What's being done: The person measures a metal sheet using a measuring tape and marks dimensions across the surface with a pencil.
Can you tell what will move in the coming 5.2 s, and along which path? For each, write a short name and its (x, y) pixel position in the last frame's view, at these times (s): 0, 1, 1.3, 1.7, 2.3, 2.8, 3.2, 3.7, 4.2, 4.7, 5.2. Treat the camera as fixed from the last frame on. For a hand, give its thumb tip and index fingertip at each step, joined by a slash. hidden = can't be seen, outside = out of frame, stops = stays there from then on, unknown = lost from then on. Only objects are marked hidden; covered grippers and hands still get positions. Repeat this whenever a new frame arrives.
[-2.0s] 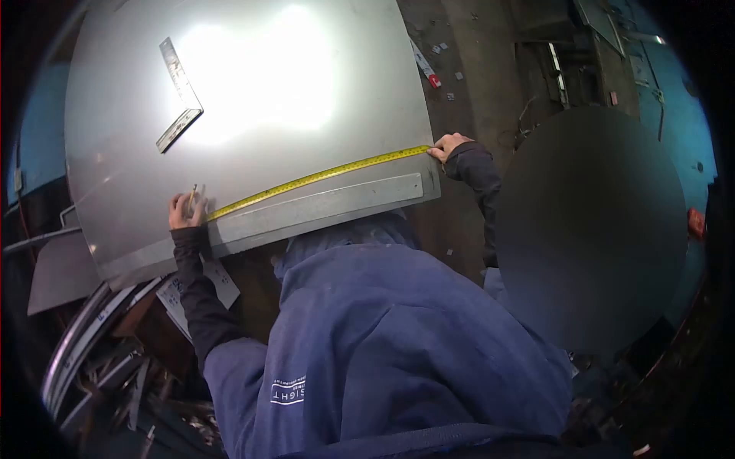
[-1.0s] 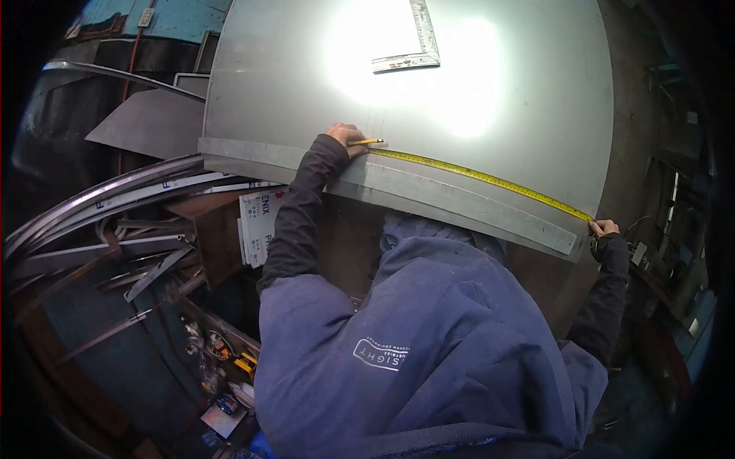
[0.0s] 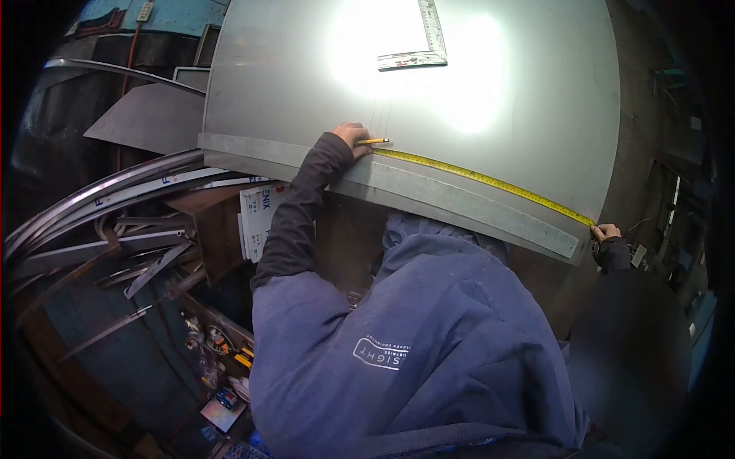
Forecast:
yellow tape measure: (491, 181) (517, 193) (517, 193) (518, 192) (510, 188) (594, 169) (613, 73) outside outside outside outside
yellow pencil: (372, 141) (359, 137) (359, 137) (360, 136) (363, 138) (486, 157) (522, 215) (543, 161) (588, 215) (594, 223) hidden
left hand: (368, 149)/(365, 139) (351, 146)/(355, 134) (351, 146)/(356, 135) (353, 146)/(356, 134) (359, 146)/(357, 135) (490, 159)/(483, 152) (527, 214)/(519, 208) (543, 153)/(537, 148) (591, 206)/(589, 204) (600, 219)/(594, 225) (605, 266)/(600, 273)
right hand: (593, 226)/(597, 231) (593, 228)/(591, 226) (593, 228)/(590, 226) (593, 229)/(590, 227) (591, 229)/(590, 229) (640, 231)/(635, 237) (657, 147)/(653, 155) (617, 46)/(620, 57) (606, 35)/(611, 45) stops

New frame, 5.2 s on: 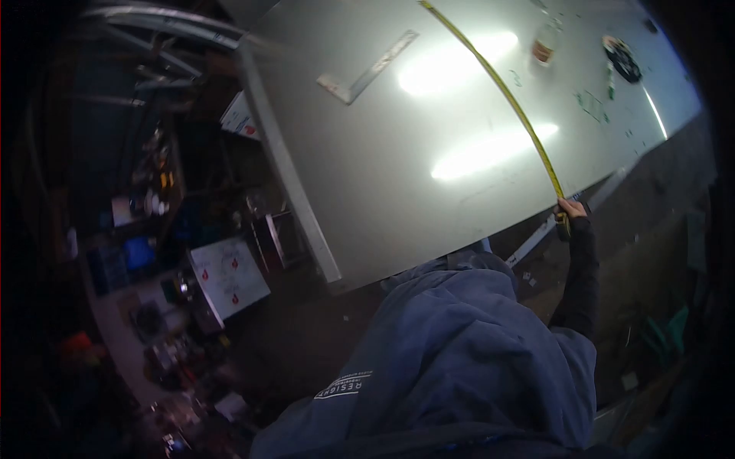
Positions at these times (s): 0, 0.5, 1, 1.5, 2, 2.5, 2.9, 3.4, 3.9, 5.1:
yellow tape measure: (513, 103) (507, 96) (507, 103) (500, 86) (508, 98) (509, 110) (514, 110) (519, 106) (522, 111) (494, 110)
yellow pencil: hidden hidden hidden (354, 219) (349, 79) (363, 128) (516, 115) (536, 121) (517, 104) (417, 13)
L-shaped metal try square: (365, 78) (365, 78) (365, 78) (365, 78) (375, 65) (383, 122) (356, 160) stops
left hand: (362, 326)/(357, 327) (368, 326)/(364, 327) (364, 315)/(361, 316) (356, 228)/(353, 227) (356, 85)/(346, 73) (358, 130)/(352, 123) (510, 116)/(515, 108) (532, 130)/(530, 118) (519, 108)/(519, 108) (429, 14)/(427, 11)

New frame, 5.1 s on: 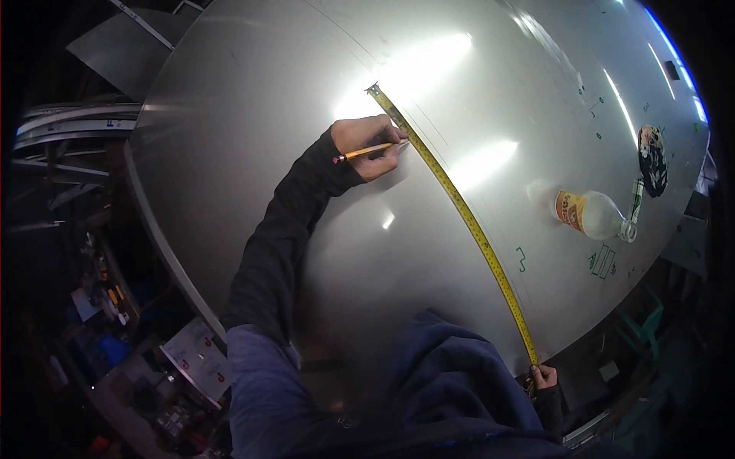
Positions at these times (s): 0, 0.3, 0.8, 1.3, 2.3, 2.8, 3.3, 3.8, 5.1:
yellow tape measure: (469, 219) (473, 215) (473, 215) (469, 218) (496, 237) (446, 360) (335, 409) (260, 403) (273, 219)
yellow pencil: (367, 150) (369, 150) (375, 151) (376, 148) (263, 408) (287, 441) (270, 449) (231, 421) (197, 141)
left hand: (392, 150)/(387, 143) (393, 149)/(390, 142) (395, 146)/(392, 140) (397, 147)/(395, 138) (254, 398)/(257, 388) (280, 436)/(281, 428) (269, 447)/(269, 443) (232, 417)/(231, 416) (209, 145)/(207, 139)
right hand: (533, 366)/(532, 377) (533, 367)/(532, 378) (533, 367)/(531, 378) (533, 367)/(532, 378) (534, 357)/(532, 363) (472, 399)/(474, 393) (373, 427)/(375, 423) (272, 414)/(277, 408) (372, 324)/(378, 317)

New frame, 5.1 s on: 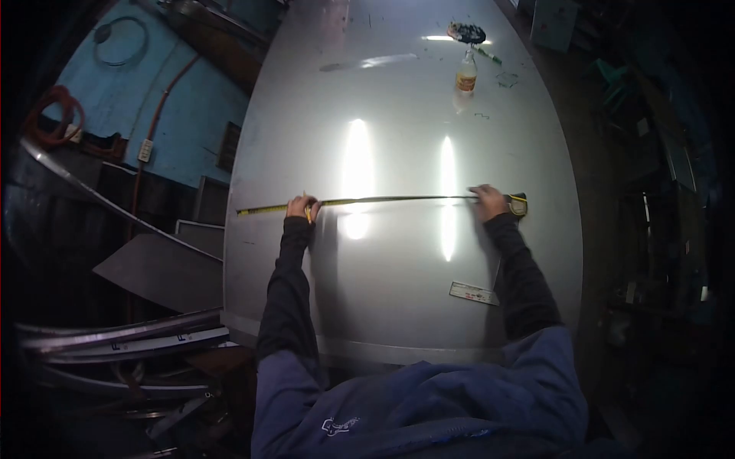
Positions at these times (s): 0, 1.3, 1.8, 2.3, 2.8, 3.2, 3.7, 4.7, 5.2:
yellow tape measure: (385, 199) (393, 127) (391, 129) (395, 129) (399, 129) (398, 129) (396, 129) stops
yellow pencil: (308, 210) (372, 128) (368, 131) (374, 131) (380, 132) (381, 131) (380, 131) (372, 131) (373, 131)
left hand: (318, 204)/(314, 203) (386, 118)/(386, 121) (386, 121)/(379, 126) (391, 121)/(383, 130) (394, 122)/(386, 131) (394, 122)/(386, 130) (394, 125)/(387, 131) (385, 121)/(379, 131) (386, 121)/(380, 130)
right hand: (477, 201)/(472, 189) (416, 129)/(418, 127) stops

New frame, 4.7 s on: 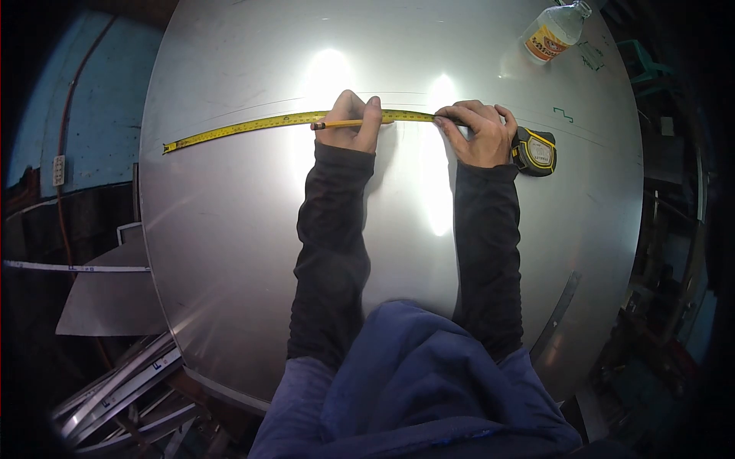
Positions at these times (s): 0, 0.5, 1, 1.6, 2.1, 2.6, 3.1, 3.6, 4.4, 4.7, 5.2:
yellow tape measure: (386, 115) (387, 115) (389, 115) (387, 115) (370, 114) (348, 112) (289, 123) (284, 120) (328, 116) stops
yellow pencil: (347, 124) (349, 125) (354, 126) (352, 122) (326, 126) (318, 131) (335, 133) (329, 133) stops
left hand: (377, 102)/(363, 123) (380, 101)/(364, 122) (381, 104)/(366, 123) (379, 102)/(364, 118) (359, 95)/(353, 101) (333, 113)/(331, 105) (359, 115)/(353, 107) (353, 116)/(346, 111) stops
right hand: (442, 120)/(445, 115) (445, 118)/(445, 116) (443, 120)/(446, 115) (444, 119)/(446, 115) (442, 119)/(446, 114) (443, 119)/(444, 112) (438, 120)/(439, 112) (427, 120)/(430, 114) stops

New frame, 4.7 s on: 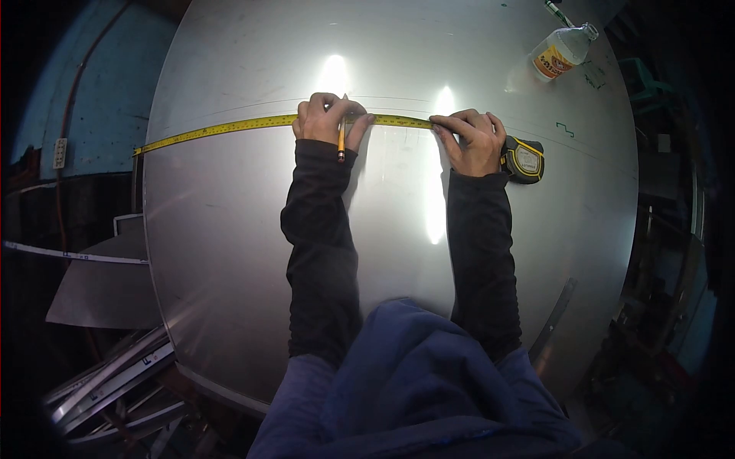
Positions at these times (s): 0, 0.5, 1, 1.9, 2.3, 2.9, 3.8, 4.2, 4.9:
yellow tape measure: (345, 117) (346, 118) (348, 118) (349, 118) (282, 120) (281, 123) (238, 126) (227, 133) (228, 132)
yellow pencil: (341, 134) (341, 134) (340, 134) (338, 134) (310, 116) (168, 167) (129, 170) stops
right hand: (442, 128)/(438, 121) (440, 128)/(437, 121) (440, 128)/(438, 121) (441, 129)/(437, 120) (438, 128)/(438, 121) (440, 131)/(442, 123) (442, 130)/(441, 118) (452, 132)/(446, 120) (459, 131)/(452, 120)

